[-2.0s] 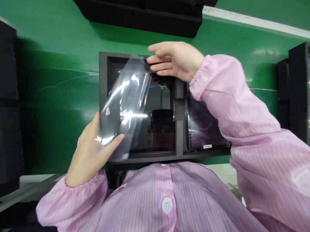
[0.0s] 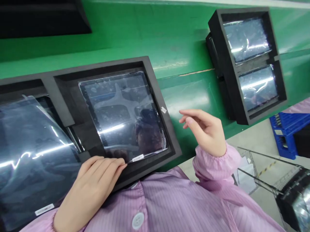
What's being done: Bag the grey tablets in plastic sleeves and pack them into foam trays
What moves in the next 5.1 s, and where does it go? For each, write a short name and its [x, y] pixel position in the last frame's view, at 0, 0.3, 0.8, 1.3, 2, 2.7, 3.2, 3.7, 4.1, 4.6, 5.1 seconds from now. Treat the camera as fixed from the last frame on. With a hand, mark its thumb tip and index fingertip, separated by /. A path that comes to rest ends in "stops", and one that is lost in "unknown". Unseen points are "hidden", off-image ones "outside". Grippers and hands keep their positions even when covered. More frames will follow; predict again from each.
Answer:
grey tablet: [124, 118] [124, 118] [124, 118] [124, 118] [124, 118] [124, 118] [130, 129] [120, 137] [116, 136] [126, 136] [29, 165]
clear plastic sleeve: [124, 118] [115, 123] [116, 121] [85, 180] [126, 123] [126, 123] [129, 129] [119, 137] [114, 136] [123, 137] [25, 171]
left hand: [120, 169]/[125, 167] [94, 174]/[102, 172] [106, 177]/[113, 174] [111, 159]/[76, 138] [111, 155]/[99, 133] [121, 145]/[105, 126] [75, 140]/[88, 118] [62, 149]/[69, 144] [52, 150]/[50, 161] [78, 148]/[74, 148] outside
right hand: [186, 119]/[178, 116] [182, 136]/[173, 131] [137, 147]/[155, 107] outside/[81, 228] [157, 141]/[148, 121] [143, 146]/[131, 129] [150, 149]/[138, 130] [146, 156]/[128, 141] [143, 159]/[125, 146] [144, 152]/[142, 129] [73, 171]/[80, 160]

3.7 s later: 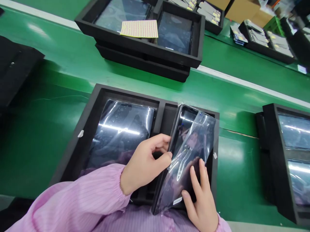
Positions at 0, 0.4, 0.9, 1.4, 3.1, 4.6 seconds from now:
grey tablet: [185, 160] [186, 159] [185, 161] [123, 145] [69, 170] [111, 176]
grey tablet: [120, 137] [120, 137] [120, 137] hidden [92, 160] [129, 174]
clear plastic sleeve: [188, 161] [189, 160] [187, 161] [122, 148] [48, 181] [84, 186]
left hand: [168, 153]/[173, 152] [167, 152]/[163, 158] [178, 159]/[170, 155] [93, 141]/[99, 136] unknown
right hand: [186, 186]/[191, 167] [184, 188]/[192, 171] [184, 182]/[198, 162] [139, 165]/[142, 158] unknown

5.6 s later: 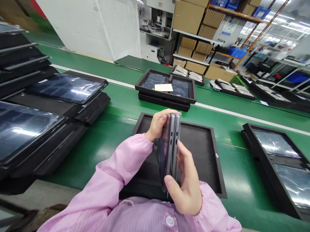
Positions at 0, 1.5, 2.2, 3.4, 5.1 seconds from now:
grey tablet: [170, 150] [175, 161] [177, 160] [169, 134] [163, 148]
grey tablet: [176, 150] [181, 163] [184, 161] [174, 134] [170, 147]
clear plastic sleeve: [164, 151] [167, 161] [169, 159] [164, 138] [159, 149]
left hand: [166, 114]/[179, 117] [171, 125]/[182, 127] [175, 124]/[182, 128] [166, 103]/[171, 112] [154, 97]/[161, 112]
right hand: [164, 175]/[177, 140] [179, 163]/[180, 149] [192, 129]/[185, 143] [178, 142]/[180, 151] [157, 182]/[166, 144]

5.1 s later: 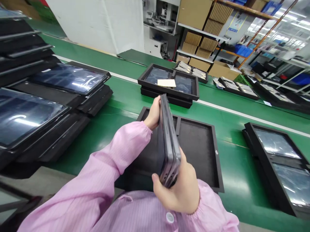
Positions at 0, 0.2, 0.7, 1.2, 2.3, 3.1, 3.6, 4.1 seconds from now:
grey tablet: [165, 140] [161, 135] [162, 133] [160, 131] [161, 132] [162, 143] [164, 151] [164, 149]
grey tablet: [172, 140] [166, 134] [166, 133] [165, 131] [165, 131] [167, 143] [169, 151] [169, 149]
clear plastic sleeve: [161, 142] [157, 138] [158, 138] [156, 136] [156, 137] [156, 147] [159, 151] [160, 147]
left hand: [158, 90]/[164, 106] [160, 85]/[163, 99] [159, 89]/[163, 99] [158, 91]/[162, 100] [156, 89]/[163, 98] [160, 94]/[168, 106] [167, 104]/[180, 104] [167, 102]/[176, 107]
right hand: [158, 171]/[168, 136] [155, 166]/[163, 136] [153, 179]/[162, 140] [159, 174]/[161, 138] [160, 175]/[161, 140] [165, 153]/[161, 135] [157, 155]/[160, 134] [160, 149]/[159, 133]

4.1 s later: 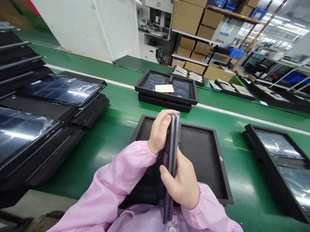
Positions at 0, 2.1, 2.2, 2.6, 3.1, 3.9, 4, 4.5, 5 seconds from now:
grey tablet: [169, 165] [191, 142] [194, 142] [178, 144] [175, 149] [183, 155] [183, 155] [186, 150] [177, 155]
grey tablet: [174, 165] [197, 142] [200, 142] [184, 144] [181, 149] [189, 155] [189, 155] [191, 150] [184, 154]
clear plastic sleeve: [164, 164] [183, 143] [186, 143] [171, 144] [169, 149] [177, 154] [177, 155] [178, 151] [174, 157]
left hand: [169, 114]/[178, 116] [197, 92]/[190, 115] [197, 92]/[189, 116] [189, 88]/[184, 116] [188, 92]/[183, 119] [196, 98]/[188, 123] [196, 98]/[189, 123] [196, 98]/[191, 120] unknown
right hand: [164, 165]/[162, 146] [169, 157]/[175, 170] unknown

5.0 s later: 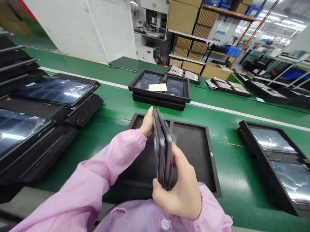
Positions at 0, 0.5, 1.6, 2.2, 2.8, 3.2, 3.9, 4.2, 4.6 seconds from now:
grey tablet: [159, 150] [155, 133] [154, 136] [154, 136] [154, 138] [154, 141] [156, 146] [158, 151] [158, 158]
grey tablet: [167, 148] [160, 132] [158, 135] [158, 136] [159, 137] [159, 140] [161, 146] [163, 151] [164, 159]
clear plastic sleeve: [156, 151] [152, 137] [150, 142] [150, 142] [150, 143] [150, 146] [151, 150] [153, 154] [154, 159]
right hand: [158, 174]/[165, 135] [158, 176]/[158, 139] [154, 177]/[156, 150] [165, 158]/[157, 151] [165, 160]/[157, 152] [165, 163]/[155, 150] [162, 164]/[156, 155] [165, 160]/[162, 156] [167, 136]/[169, 102]

